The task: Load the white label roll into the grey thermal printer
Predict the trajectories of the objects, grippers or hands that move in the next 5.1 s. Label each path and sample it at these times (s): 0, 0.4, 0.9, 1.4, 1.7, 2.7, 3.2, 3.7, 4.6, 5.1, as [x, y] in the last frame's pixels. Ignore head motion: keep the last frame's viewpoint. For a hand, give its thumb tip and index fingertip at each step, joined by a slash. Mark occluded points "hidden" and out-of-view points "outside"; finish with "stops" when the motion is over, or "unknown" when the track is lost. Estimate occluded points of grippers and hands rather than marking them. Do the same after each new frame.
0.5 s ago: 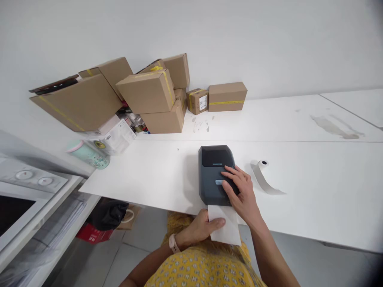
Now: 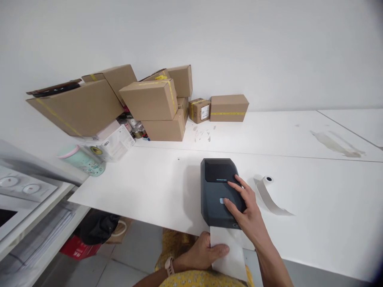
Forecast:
grey thermal printer: [221, 193] [221, 192] [223, 191] [223, 192] [223, 192] [221, 174] [225, 182] [223, 173] stops
left hand: [231, 247]/[234, 246] [228, 240]/[233, 238] [228, 240]/[225, 247] [196, 213]/[198, 204] [202, 214]/[198, 194] [206, 187]/[203, 173] [205, 187]/[203, 175] [206, 187]/[203, 174] [201, 184]/[205, 178] [201, 186]/[203, 178]
right hand: [226, 198]/[227, 184] [225, 198]/[237, 176] [224, 193]/[232, 175] [244, 196]/[242, 183] [251, 204]/[243, 189] [233, 129]/[240, 116] [221, 173]/[217, 171] [217, 161]/[215, 157] [219, 160]/[217, 156] [220, 158]/[216, 155]

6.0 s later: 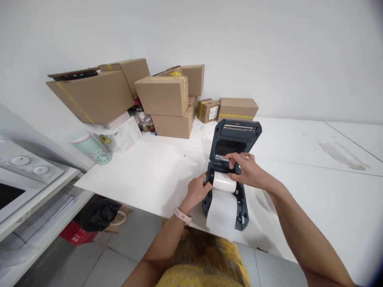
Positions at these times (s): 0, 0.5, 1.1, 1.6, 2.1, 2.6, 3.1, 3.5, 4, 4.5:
wide white label roll: [224, 183] [220, 181] [266, 175] [251, 173] stops
small white paper roll: [273, 184] [273, 184] [273, 184] [273, 184] [281, 185] [224, 191] stops
left hand: [208, 184]/[211, 174] [208, 184]/[211, 175] [208, 183]/[210, 173] [207, 183]/[211, 174] [208, 183]/[211, 174] [209, 184]/[209, 173] [210, 184]/[209, 176] [211, 184]/[211, 176] [212, 184]/[211, 176] [218, 184]/[213, 175]
right hand: [226, 177]/[219, 164] [220, 189]/[210, 163] [259, 178]/[262, 154] [274, 173]/[271, 162] [278, 177]/[267, 171] [216, 186]/[218, 185] [219, 192]/[213, 186] [219, 209]/[213, 192] [222, 216]/[213, 201] [221, 215]/[214, 207]

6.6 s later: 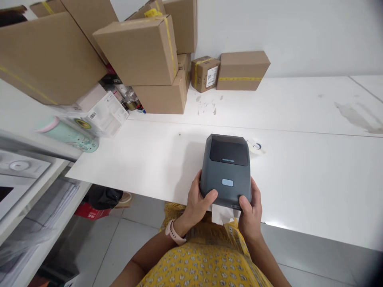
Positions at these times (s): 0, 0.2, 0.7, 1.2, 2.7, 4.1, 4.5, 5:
grey thermal printer: [227, 171] [226, 170] [227, 171] [225, 171] [230, 158] [228, 148] [228, 148] [227, 151]
small white paper roll: hidden hidden hidden hidden [222, 169] [222, 169] [230, 172] [300, 172]
right hand: [240, 195]/[248, 179] [238, 194]/[255, 177] [239, 197]/[232, 187] [240, 197]/[229, 186] [261, 128]/[298, 87] [230, 149]/[226, 146] [218, 168]/[213, 164] [290, 166]/[304, 160]

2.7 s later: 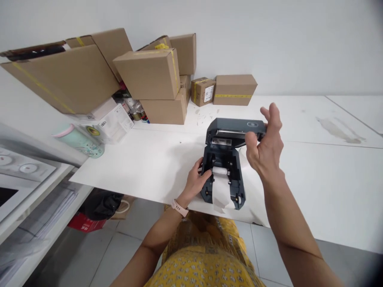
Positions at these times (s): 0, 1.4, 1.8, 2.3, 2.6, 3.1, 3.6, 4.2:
grey thermal printer: [226, 159] [225, 153] [225, 153] [224, 156] [225, 154] [225, 155] [225, 154] [227, 149]
wide white label roll: [249, 154] [249, 154] [249, 154] [249, 154] [249, 154] [250, 157] [281, 161] [217, 162]
small white paper roll: [220, 172] [220, 172] [227, 174] [287, 173] [277, 178] [271, 177] stops
right hand: [248, 133]/[271, 103] [227, 153]/[223, 151] [216, 171]/[212, 168] [280, 168]/[292, 165] [273, 177]/[283, 171] [242, 159]/[260, 145] [291, 154]/[284, 137] [223, 169]/[208, 142]

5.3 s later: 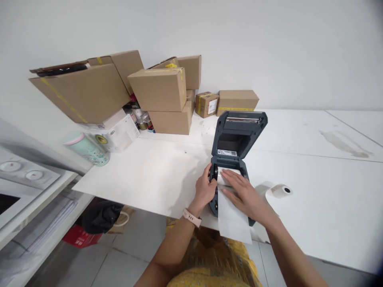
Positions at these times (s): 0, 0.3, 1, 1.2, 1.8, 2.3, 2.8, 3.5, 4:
grey thermal printer: [232, 162] [232, 163] [241, 174] [242, 176] [235, 184] stops
left hand: [213, 179]/[211, 163] [216, 172]/[206, 157] [220, 140]/[230, 130] [220, 163]/[228, 146] [215, 198]/[224, 189] [215, 201]/[221, 193] [237, 222]/[233, 247] [236, 226]/[234, 251] [236, 226]/[234, 252]
right hand: [224, 190]/[219, 172] [229, 218]/[221, 206] [261, 240]/[265, 220] [303, 207]/[297, 178] [262, 210]/[252, 201] [250, 206]/[245, 196] [253, 206]/[241, 197] [253, 206]/[240, 197] [252, 207]/[240, 193]

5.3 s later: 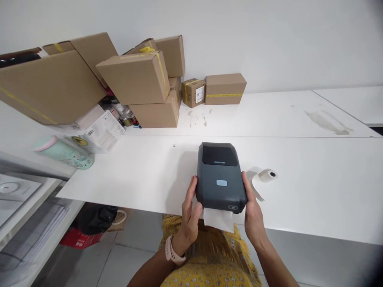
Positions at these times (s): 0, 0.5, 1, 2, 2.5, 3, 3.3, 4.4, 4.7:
grey thermal printer: [220, 176] [220, 158] [219, 157] [221, 156] [220, 152] [220, 158] [219, 158] [221, 157] [221, 155]
wide white label roll: hidden [217, 168] [217, 168] [217, 168] [214, 167] [259, 165] [263, 155] [245, 162] [245, 162]
small white paper roll: [267, 175] [267, 175] [267, 175] [267, 175] [267, 175] [267, 175] [267, 175] [295, 181] [214, 171]
left hand: [198, 201]/[194, 179] [202, 167]/[196, 155] [201, 173]/[199, 162] stops

